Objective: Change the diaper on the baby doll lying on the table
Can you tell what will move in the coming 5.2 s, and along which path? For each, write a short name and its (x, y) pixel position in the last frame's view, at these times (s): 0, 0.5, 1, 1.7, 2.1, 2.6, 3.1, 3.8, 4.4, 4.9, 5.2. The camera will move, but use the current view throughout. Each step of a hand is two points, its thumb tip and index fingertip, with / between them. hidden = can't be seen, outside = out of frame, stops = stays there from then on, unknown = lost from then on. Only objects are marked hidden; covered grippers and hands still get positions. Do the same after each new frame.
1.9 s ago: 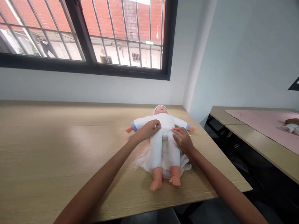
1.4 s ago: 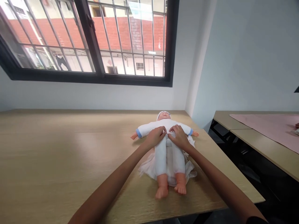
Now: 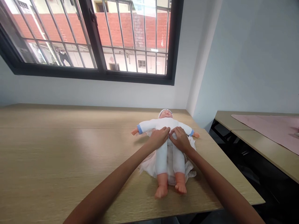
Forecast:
right hand: (171, 134)/(171, 136) (171, 133)/(172, 134) (172, 133)/(172, 135) (172, 133)/(172, 135) (171, 133)/(172, 135) (172, 133)/(172, 134) (172, 133)/(172, 133) (174, 133)/(173, 134) (175, 134)/(172, 133) (177, 133)/(171, 130) (178, 132)/(174, 128)

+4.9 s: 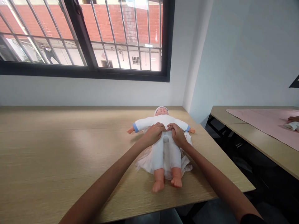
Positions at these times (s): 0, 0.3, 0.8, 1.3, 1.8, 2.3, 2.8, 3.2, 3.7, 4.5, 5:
left hand: (160, 131)/(166, 134) (158, 129)/(165, 128) (159, 128)/(164, 127) (159, 130)/(165, 131) (160, 130)/(165, 130) (157, 125)/(161, 125) (156, 127)/(161, 128) (157, 129)/(159, 134) (164, 123)/(166, 124) (164, 123)/(165, 126) (165, 126)/(165, 127)
right hand: (173, 130)/(167, 127) (174, 129)/(169, 126) (172, 130)/(168, 127) (171, 130)/(168, 128) (174, 131)/(171, 129) (177, 128)/(174, 125) (176, 126)/(171, 128) (174, 124)/(174, 133) (171, 131)/(162, 124) stops

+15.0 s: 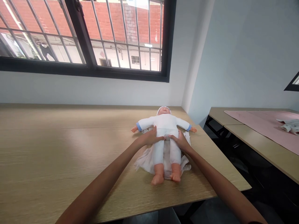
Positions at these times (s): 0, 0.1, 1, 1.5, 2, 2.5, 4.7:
white diaper: (166, 157) (166, 157) (166, 157) (166, 157) (166, 157) (166, 157) (167, 131)
right hand: (170, 134)/(173, 126) (170, 135)/(173, 126) (170, 136)/(171, 125) (170, 136)/(171, 125) (170, 137)/(173, 126) (180, 145)/(174, 129) (176, 126)/(174, 124)

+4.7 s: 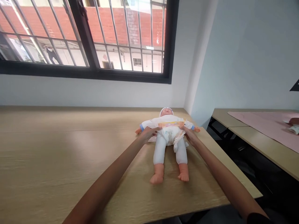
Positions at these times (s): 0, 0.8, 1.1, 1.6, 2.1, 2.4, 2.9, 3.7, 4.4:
white diaper: (170, 133) (171, 133) (178, 133) (168, 131) stops
left hand: (162, 128)/(160, 129) (153, 126)/(152, 126) (179, 126)/(180, 127) (186, 134)/(184, 133) (184, 132)/(183, 134) (184, 130)/(183, 133) (188, 132)/(186, 132) (186, 131)/(186, 131) (190, 135)/(193, 129)
right hand: (180, 128)/(178, 126) (188, 125)/(188, 128) (187, 148)/(186, 144) (185, 131)/(186, 133) (187, 137)/(186, 132) (189, 139)/(187, 133) (190, 136)/(188, 133) (192, 136)/(188, 132) (192, 125)/(193, 127)

